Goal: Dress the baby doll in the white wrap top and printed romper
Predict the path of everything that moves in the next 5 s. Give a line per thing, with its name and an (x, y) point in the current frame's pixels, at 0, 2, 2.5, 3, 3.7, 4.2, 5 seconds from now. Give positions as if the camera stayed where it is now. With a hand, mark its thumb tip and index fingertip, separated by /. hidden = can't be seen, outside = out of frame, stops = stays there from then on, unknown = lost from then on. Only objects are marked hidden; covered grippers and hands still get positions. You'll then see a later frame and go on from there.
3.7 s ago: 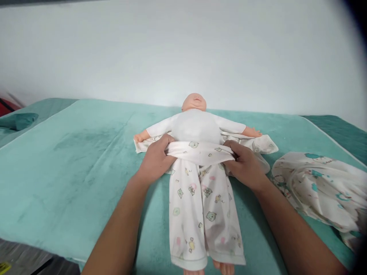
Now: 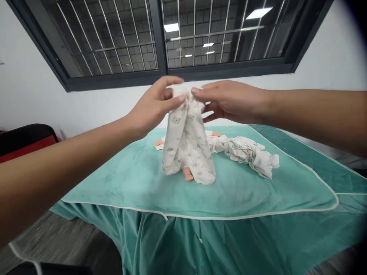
baby doll: (188, 173) (163, 138) (145, 140) (147, 138) stops
pastel printed baby pants: (186, 137) (177, 177) (177, 177) (172, 171) (180, 146) (196, 147) (193, 182)
pastel printed baby top: (216, 143) (216, 143) (216, 143) (198, 148) (193, 144) (203, 138) (191, 177)
left hand: (183, 98)/(179, 87) (158, 137)/(161, 139) (140, 141)/(144, 144) (163, 156)/(169, 155) (177, 136)/(178, 134) (196, 133)/(195, 125) (186, 165)/(190, 162)
right hand: (191, 92)/(194, 103) (163, 123)/(166, 123) (149, 127)/(154, 127) (189, 139)/(193, 139) (205, 146)/(205, 146) (195, 143)/(190, 139) (191, 169)/(188, 157)

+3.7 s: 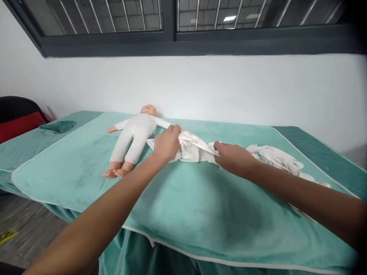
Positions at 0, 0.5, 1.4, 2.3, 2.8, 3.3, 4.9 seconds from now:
pastel printed baby pants: (181, 147) (203, 154) (192, 202) outside hidden hidden hidden
pastel printed baby top: (200, 150) (216, 147) (192, 202) outside hidden hidden hidden
white wrap top: (272, 159) (272, 159) (272, 159) (272, 159) (272, 159) (269, 163) (193, 154)
teal printed romper: (310, 187) (310, 187) (310, 187) (310, 187) (310, 187) (302, 184) (279, 183)
left hand: (177, 137)/(180, 133) (211, 142)/(209, 125) (187, 196)/(193, 183) outside unknown
right hand: (216, 155)/(216, 155) (205, 154)/(196, 144) (194, 203)/(190, 174) (209, 202)/(205, 185) (213, 200)/(208, 188) (290, 177)/(297, 166) (247, 187)/(244, 171)

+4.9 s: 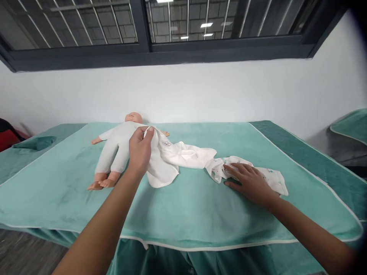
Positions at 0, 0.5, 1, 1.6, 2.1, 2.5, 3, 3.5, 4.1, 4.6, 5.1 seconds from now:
white wrap top: (175, 157) (175, 162) (176, 162) (178, 161) (162, 197) (166, 201) (182, 184) (190, 169) (190, 181) (187, 168) (187, 158)
teal printed romper: (247, 173) (244, 175) (241, 178) (261, 182) (281, 190) stops
left hand: (154, 127)/(154, 132) (150, 152)/(151, 154) (153, 163)/(154, 164) (154, 162)/(155, 160) (144, 143)/(149, 140) (165, 162)/(163, 148) (164, 155)/(164, 158) (154, 144)/(156, 141) (156, 140)/(146, 143) (176, 158)/(179, 156) (177, 145)/(171, 139)

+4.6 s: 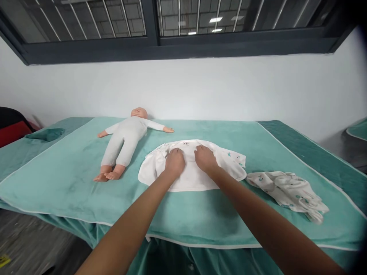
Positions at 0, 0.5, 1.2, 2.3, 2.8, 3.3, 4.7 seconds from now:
white wrap top: (192, 165) (192, 156) (193, 158) (192, 157) (192, 158) (192, 160) (197, 157)
left hand: (181, 155)/(183, 153) (182, 142)/(176, 135) (183, 143)/(177, 138) (183, 143)/(176, 137) (183, 143)/(177, 139) (183, 143)/(177, 138) (187, 160)/(184, 154)
right hand: (197, 151)/(196, 151) (201, 144)/(202, 134) (198, 144)/(202, 138) (199, 144)/(203, 136) (199, 144)/(199, 140) (189, 144)/(195, 138) (240, 147)/(245, 150)

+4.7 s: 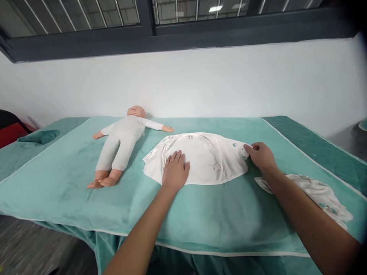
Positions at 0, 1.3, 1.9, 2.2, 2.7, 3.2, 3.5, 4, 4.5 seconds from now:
left hand: (188, 163)/(185, 155) (206, 186)/(205, 179) (205, 183)/(200, 184) (205, 182)/(199, 184) (179, 176)/(180, 173) (159, 180)/(160, 182) (150, 168)/(151, 167) (140, 147)/(144, 146) (171, 168)/(169, 172)
right hand: (245, 146)/(250, 149) (228, 165)/(229, 162) (228, 181)/(221, 179) (225, 183)/(223, 184) (178, 153)/(179, 146) (172, 150)/(174, 144) stops

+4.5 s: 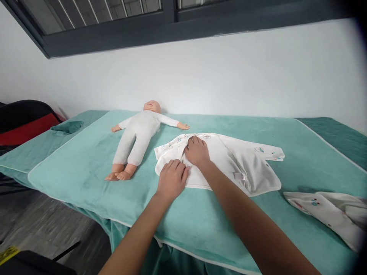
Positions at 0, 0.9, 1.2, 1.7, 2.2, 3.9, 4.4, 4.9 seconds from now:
baby doll: (141, 128) (141, 128) (141, 128) (141, 128) (141, 128) (143, 133) (181, 144) (215, 158)
left hand: (187, 167)/(184, 171) (187, 173)/(186, 178) (186, 172)/(185, 177) (186, 171)/(185, 177) (186, 171)/(184, 177) (129, 131)/(135, 131) (166, 146)/(169, 139) (209, 167)/(202, 155)

